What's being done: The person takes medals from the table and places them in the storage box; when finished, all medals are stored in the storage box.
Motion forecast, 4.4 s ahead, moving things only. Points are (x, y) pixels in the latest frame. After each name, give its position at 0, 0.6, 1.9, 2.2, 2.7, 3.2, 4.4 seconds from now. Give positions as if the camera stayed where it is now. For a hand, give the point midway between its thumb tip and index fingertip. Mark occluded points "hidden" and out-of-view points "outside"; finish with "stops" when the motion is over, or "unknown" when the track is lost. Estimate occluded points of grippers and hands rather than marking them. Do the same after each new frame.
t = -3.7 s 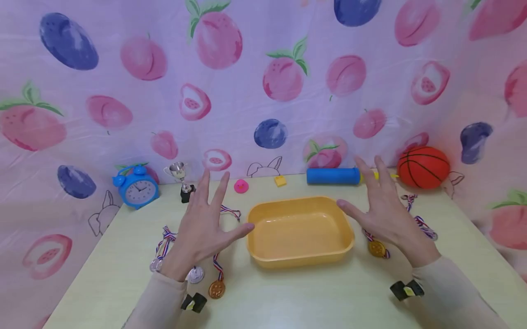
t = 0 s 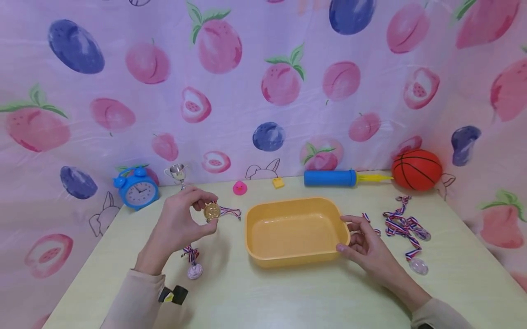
bronze medal with striped ribbon: (212, 211) (213, 170) (277, 130) (292, 169) (301, 210) (310, 246) (310, 246)
left hand: (222, 209) (223, 171) (281, 132) (295, 168) (304, 207) (304, 222) (232, 214)

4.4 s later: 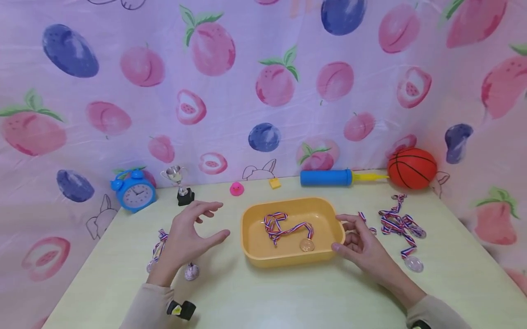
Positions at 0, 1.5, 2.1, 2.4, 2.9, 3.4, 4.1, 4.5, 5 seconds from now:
silver medal with striped ribbon: (191, 272) (192, 270) (191, 267) (191, 263) (188, 254) (193, 241) (202, 204) (218, 190) (251, 184)
left hand: (229, 214) (200, 263) (200, 261) (199, 254) (201, 245) (205, 237) (212, 201) (225, 188) (257, 183)

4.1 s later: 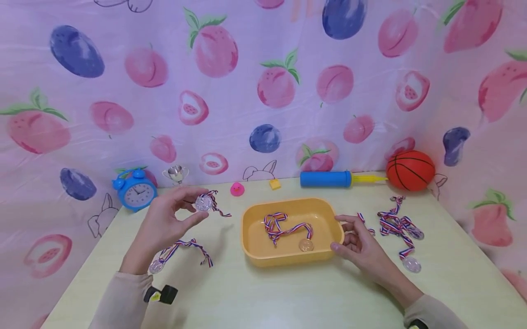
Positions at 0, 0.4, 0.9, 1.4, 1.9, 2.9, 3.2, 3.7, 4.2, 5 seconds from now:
silver medal with striped ribbon: (203, 203) (219, 189) (252, 184) (280, 202) (302, 248) stops
left hand: (213, 200) (227, 188) (257, 183) (283, 201) (283, 221) (258, 220) (245, 221) (212, 230) (183, 245) (175, 259)

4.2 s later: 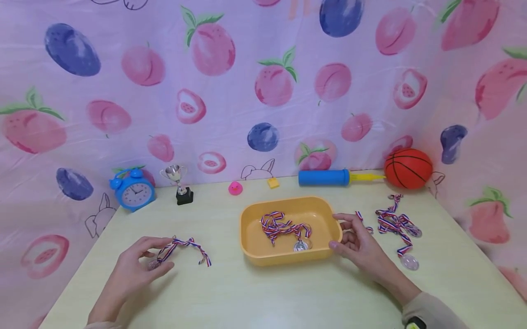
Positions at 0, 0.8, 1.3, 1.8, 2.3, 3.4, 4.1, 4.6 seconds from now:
silver medal with striped ribbon: (153, 264) (155, 265) (159, 268) (162, 265) (162, 246) (205, 185) (253, 186) (261, 213)
left hand: (181, 244) (173, 258) (170, 261) (173, 257) (173, 240) (211, 186) (255, 186) (262, 211)

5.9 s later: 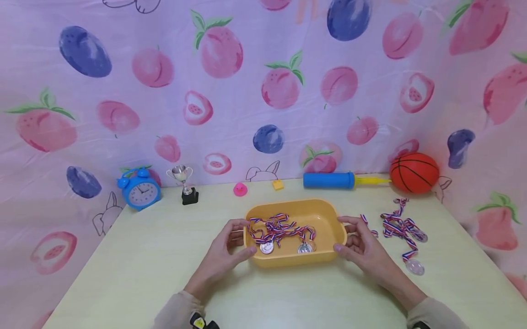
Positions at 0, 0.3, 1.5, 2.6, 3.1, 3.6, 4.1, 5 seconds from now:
silver medal with striped ribbon: (415, 267) (415, 267) (415, 267) (414, 263) (414, 252) (416, 242) (405, 226) (398, 163)
silver medal with tangled striped ribbon: (421, 237) (421, 237) (421, 237) (421, 237) hidden hidden hidden (407, 235)
right hand: (331, 225) (331, 226) (405, 224) (398, 253) (400, 243) (402, 234) (394, 222) (389, 165)

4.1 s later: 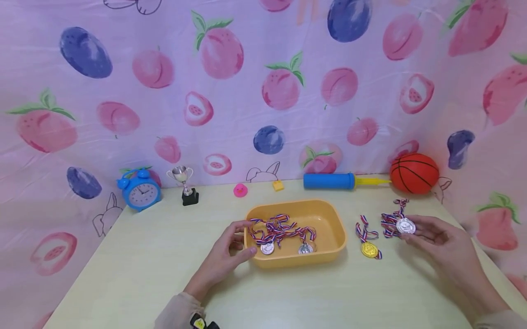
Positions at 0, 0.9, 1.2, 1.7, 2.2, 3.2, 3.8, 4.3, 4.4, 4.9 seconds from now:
silver medal with striped ribbon: (405, 227) (399, 164) (395, 146) (396, 124) (391, 98) (358, 138) (332, 150) (316, 183) (314, 188) (312, 210)
silver medal with tangled striped ribbon: hidden (408, 236) (392, 233) (371, 230) (371, 232) (369, 233) (368, 232) hidden hidden hidden
right hand: (395, 223) (389, 166) (385, 148) (386, 127) (383, 104) (352, 140) (328, 152) (311, 182) (310, 187) (307, 208)

